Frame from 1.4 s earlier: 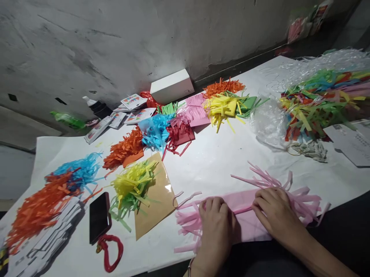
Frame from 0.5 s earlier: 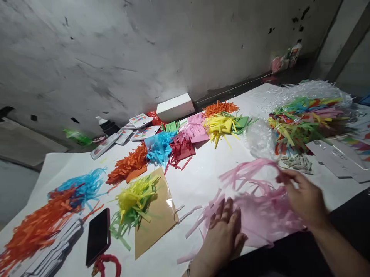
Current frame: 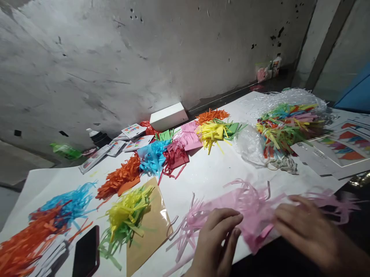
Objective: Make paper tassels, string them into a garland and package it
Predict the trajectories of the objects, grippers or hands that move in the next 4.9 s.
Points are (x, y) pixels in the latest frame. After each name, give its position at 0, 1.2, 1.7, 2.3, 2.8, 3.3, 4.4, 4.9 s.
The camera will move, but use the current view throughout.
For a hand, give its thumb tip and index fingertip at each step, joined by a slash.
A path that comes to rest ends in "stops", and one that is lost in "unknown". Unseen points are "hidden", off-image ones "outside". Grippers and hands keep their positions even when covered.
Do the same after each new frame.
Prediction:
pink fringed tissue paper tassel: (292, 201) hidden hidden (250, 214) (245, 240) (244, 258) (241, 262) (232, 260)
left hand: (235, 231)/(244, 220) (258, 164)/(257, 171) (255, 150)/(252, 148) (249, 211)/(248, 217) (236, 242)/(238, 250) (234, 260)/(240, 266) (230, 254)/(234, 261) (223, 263)/(226, 266)

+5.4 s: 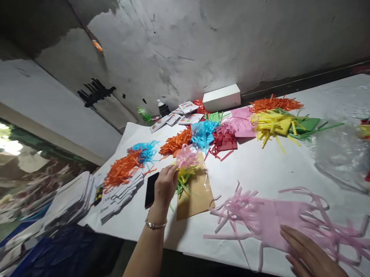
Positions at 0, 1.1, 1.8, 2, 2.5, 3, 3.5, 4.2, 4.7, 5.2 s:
pink fringed tissue paper tassel: (186, 158) (195, 159) stops
pink fringed tissue paper tassel: (279, 222) (279, 223) (273, 218) (283, 222) (280, 226) (276, 221) (273, 220) (277, 225) (275, 225) (282, 233)
left hand: (178, 170)/(178, 167) (257, 217)/(263, 224) (252, 210)/(256, 198) (273, 226)/(281, 226) (270, 231)/(276, 235) (258, 212)/(259, 218) (265, 217)/(264, 216) (259, 218)/(262, 224) (265, 222)/(274, 225) (266, 226)/(270, 232)
right hand: (294, 259)/(280, 234) (303, 223)/(299, 228) (302, 218)/(297, 220) (301, 217)/(297, 218) (304, 239)/(286, 230) (294, 211)/(299, 222) (289, 227)/(282, 232) (299, 217)/(299, 226) (285, 224)/(280, 229) (304, 233)/(298, 238)

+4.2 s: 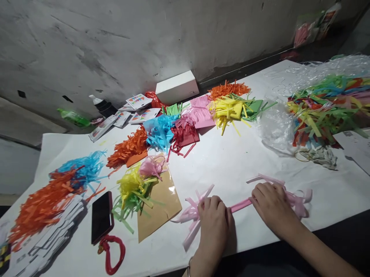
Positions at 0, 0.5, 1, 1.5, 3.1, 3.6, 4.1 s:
pink fringed tissue paper tassel: (240, 205) (238, 207) (243, 213) (245, 209) hidden hidden (284, 188)
left hand: (224, 207)/(227, 212) (229, 209)/(235, 209) (230, 212)/(233, 217) (232, 211)/(235, 212) (287, 169)/(283, 175) (281, 132)/(278, 129) (282, 167)/(274, 172)
right hand: (253, 195)/(255, 201) (243, 206)/(240, 212) (257, 209)/(253, 215) (258, 206)/(251, 211) unknown

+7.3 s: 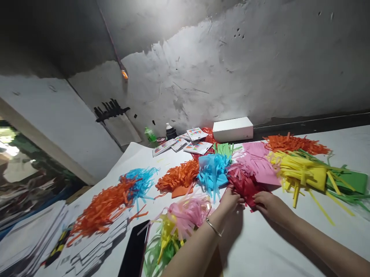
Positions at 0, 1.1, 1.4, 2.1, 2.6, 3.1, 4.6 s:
red fringed tissue paper: (244, 185) (245, 185) (245, 184) (248, 185) (250, 182) (252, 181) hidden
left hand: (242, 188)/(242, 187) (250, 198)/(242, 185) (249, 198)/(240, 184) (250, 199)/(247, 191) (261, 197)/(260, 200) (252, 187)/(253, 193) (349, 262)/(328, 240)
right hand: (254, 203)/(253, 206) (251, 191)/(252, 191) (249, 196)/(251, 197) (259, 189)/(261, 189) (265, 190)/(266, 188) (262, 187)/(265, 186) unknown

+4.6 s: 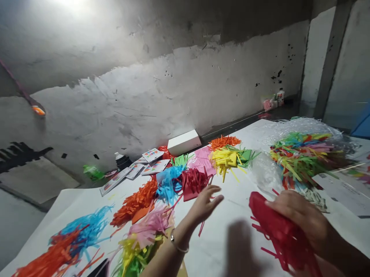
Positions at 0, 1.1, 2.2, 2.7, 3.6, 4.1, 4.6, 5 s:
red fringed tissue paper: (280, 228) outside (256, 271) (262, 276) (262, 272) (263, 272) (264, 275) (251, 276)
left hand: (222, 196)/(222, 192) outside outside outside (240, 256)/(241, 266) (239, 255)/(240, 266) (239, 255)/(241, 264) (222, 256)/(227, 252)
right hand: (280, 225)/(265, 211) (315, 251)/(290, 237) outside/(261, 275) (277, 268)/(275, 274) outside (287, 261)/(286, 260) (331, 233)/(313, 215) outside/(255, 274)

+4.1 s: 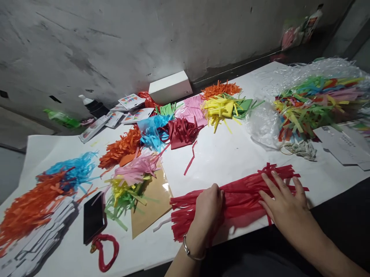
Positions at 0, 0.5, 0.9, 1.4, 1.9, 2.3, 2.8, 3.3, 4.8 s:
red fringed tissue paper: (238, 202) (238, 202) (227, 204) (231, 204) (234, 203) (229, 203) (231, 204) (238, 202) (238, 203)
left hand: (219, 190)/(219, 197) (220, 190)/(220, 196) (203, 192)/(208, 189) (225, 204)/(228, 206) (219, 202)/(222, 207) (219, 199)/(219, 204) (228, 207)/(230, 210) (222, 203)/(223, 205) (231, 202)/(233, 205)
right hand: (262, 196)/(260, 194) (319, 179)/(307, 164) (243, 206)/(231, 203) (245, 203)/(234, 198) (245, 192)/(247, 199) (241, 198)/(236, 198) (241, 203)/(237, 207) (249, 191)/(248, 194) (251, 195)/(243, 198)

